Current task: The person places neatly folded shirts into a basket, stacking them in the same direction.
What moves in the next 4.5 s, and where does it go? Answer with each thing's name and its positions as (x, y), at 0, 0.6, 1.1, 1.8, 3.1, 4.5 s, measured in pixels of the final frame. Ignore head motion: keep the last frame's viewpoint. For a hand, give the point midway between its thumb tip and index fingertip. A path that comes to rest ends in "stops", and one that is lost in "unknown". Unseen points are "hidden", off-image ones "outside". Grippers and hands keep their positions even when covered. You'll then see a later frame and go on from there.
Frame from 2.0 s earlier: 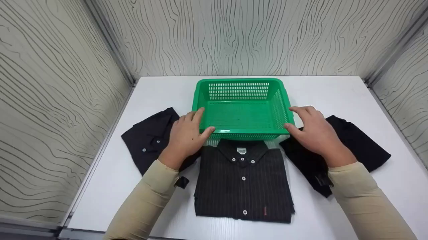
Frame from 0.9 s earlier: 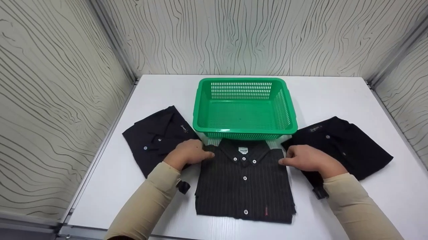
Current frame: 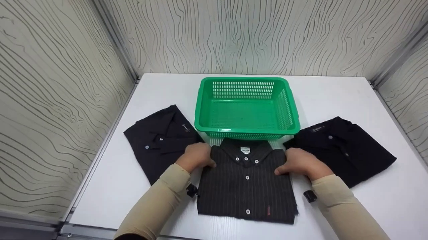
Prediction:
dark pinstriped folded shirt: (247, 181) (248, 182) (249, 180) (251, 180) (248, 138) (248, 103)
left hand: (216, 169) (220, 169) (222, 166) (224, 165) (215, 126) (219, 100)
right hand: (285, 175) (284, 175) (286, 168) (291, 167) (292, 130) (287, 97)

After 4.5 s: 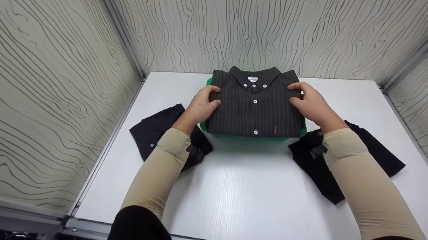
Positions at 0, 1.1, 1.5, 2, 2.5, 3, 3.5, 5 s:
dark pinstriped folded shirt: (255, 105) (255, 106) (254, 108) (252, 110) (251, 112) (251, 113) (251, 114) (251, 107)
left hand: (225, 101) (229, 105) (229, 107) (230, 109) (230, 113) (229, 114) (228, 114) (270, 124)
right hand: (295, 99) (291, 101) (289, 103) (286, 106) (285, 109) (285, 111) (287, 110) (319, 107)

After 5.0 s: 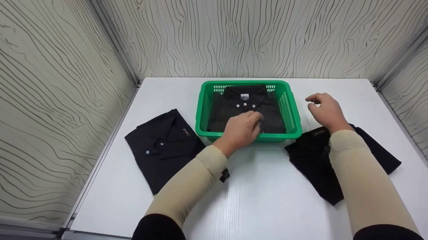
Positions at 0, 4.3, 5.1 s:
black folded shirt: (328, 160) (332, 134) (304, 115)
left hand: (266, 127) (306, 125) (267, 103)
right hand: (314, 108) (360, 128) (335, 107)

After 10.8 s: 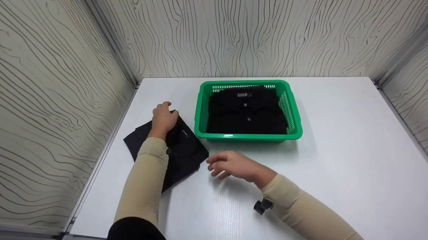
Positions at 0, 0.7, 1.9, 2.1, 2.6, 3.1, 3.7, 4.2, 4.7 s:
dark navy folded shirt: (171, 151) (166, 152) (166, 158) (167, 156) (172, 145) (187, 133) (204, 121) (226, 107) (242, 100)
left hand: (179, 113) (164, 129) (154, 138) (154, 135) (157, 126) (166, 117) (181, 109) (196, 103) (211, 101)
right hand: (215, 170) (197, 178) (187, 162) (187, 160) (195, 149) (218, 128) (245, 109) (269, 97) (284, 87)

